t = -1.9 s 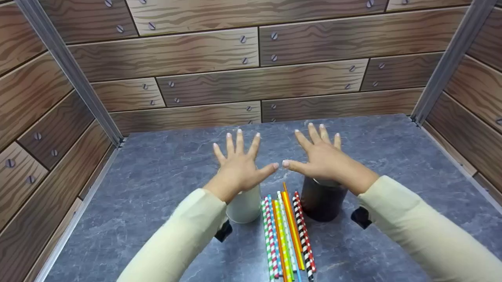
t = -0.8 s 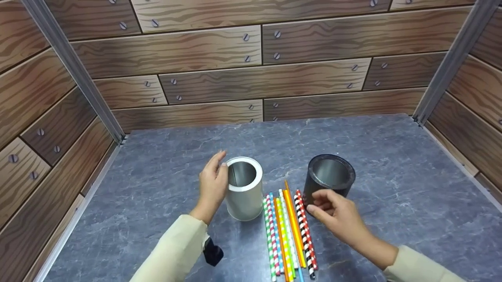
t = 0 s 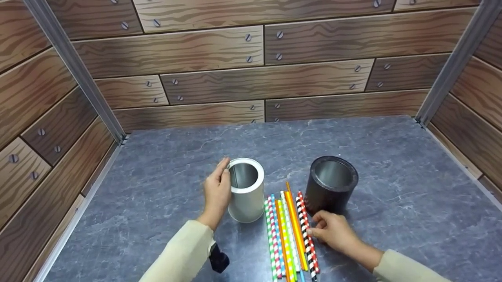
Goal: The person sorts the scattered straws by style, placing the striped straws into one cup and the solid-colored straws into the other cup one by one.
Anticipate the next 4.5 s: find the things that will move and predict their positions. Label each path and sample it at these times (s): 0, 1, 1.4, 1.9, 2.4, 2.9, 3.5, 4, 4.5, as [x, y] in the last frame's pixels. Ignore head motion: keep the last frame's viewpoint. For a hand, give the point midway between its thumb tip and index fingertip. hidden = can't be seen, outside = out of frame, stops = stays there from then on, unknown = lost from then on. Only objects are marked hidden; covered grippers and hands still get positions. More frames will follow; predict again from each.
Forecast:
red straw with white dots: [309, 231] [309, 231] [309, 231] [310, 229] [309, 231] [307, 228] [302, 216] [298, 201] [295, 177]
right hand: [315, 228] [313, 232] [316, 232] [315, 236] [317, 235] [314, 232] [307, 219] [304, 206] [300, 185]

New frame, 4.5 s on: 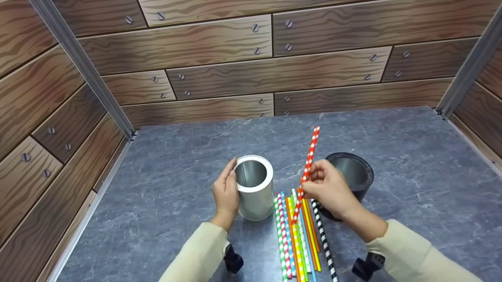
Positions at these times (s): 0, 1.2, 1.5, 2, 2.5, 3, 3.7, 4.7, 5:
red straw with white dots: [306, 175] [293, 144] [287, 146] [273, 152] [268, 154] [267, 159] [266, 164] [264, 175] [262, 171]
right hand: [312, 183] [293, 155] [288, 157] [277, 161] [273, 162] [272, 163] [272, 162] [275, 166] [288, 170]

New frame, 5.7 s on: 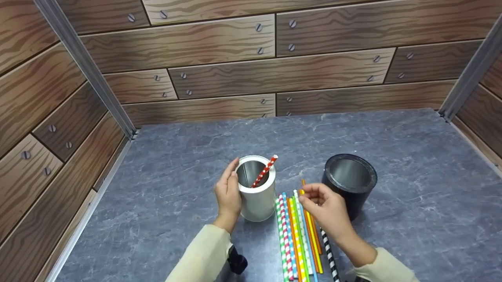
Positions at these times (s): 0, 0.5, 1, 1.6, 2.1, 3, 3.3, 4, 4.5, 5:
black and white striped straw: [326, 243] [326, 243] [326, 243] [323, 238] [321, 237] [318, 237] [315, 234] [309, 218] [308, 197] [311, 177]
right hand: [307, 197] [318, 217] [322, 227] [322, 233] [323, 233] [322, 235] [320, 231] [316, 212] [314, 194] [318, 177]

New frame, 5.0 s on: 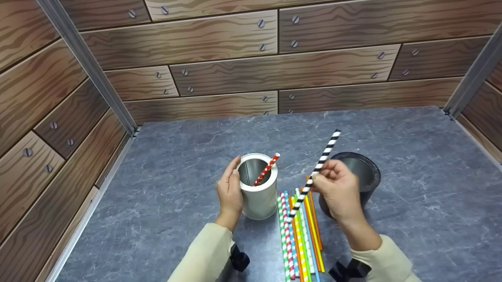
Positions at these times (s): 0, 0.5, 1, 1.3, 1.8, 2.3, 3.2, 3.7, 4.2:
black and white striped straw: [314, 175] [320, 159] [307, 156] [298, 157] [286, 164] [280, 165] [268, 173] stops
right hand: [320, 176] [323, 163] [309, 161] [301, 163] [292, 169] [285, 170] [285, 170] [287, 173] [300, 184]

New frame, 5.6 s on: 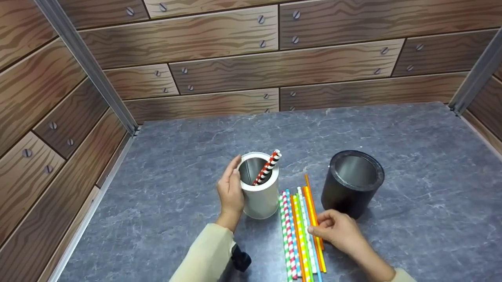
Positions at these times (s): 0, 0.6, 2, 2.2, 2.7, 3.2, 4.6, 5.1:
white straw with pale pattern: [306, 226] [303, 228] [307, 223] [307, 222] [306, 216] [305, 204] [308, 154] [311, 154]
right hand: [317, 226] [311, 227] [313, 222] [314, 221] [312, 214] [310, 202] [310, 161] [308, 161]

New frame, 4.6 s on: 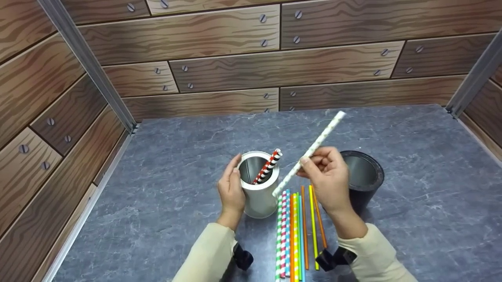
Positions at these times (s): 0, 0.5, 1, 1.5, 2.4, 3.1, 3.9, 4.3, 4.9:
white straw with pale pattern: [309, 154] [312, 153] [295, 159] [285, 159] [272, 172] stops
right hand: [311, 161] [309, 161] [295, 167] [286, 169] [284, 170] [280, 176] [291, 178] [296, 193] [300, 215]

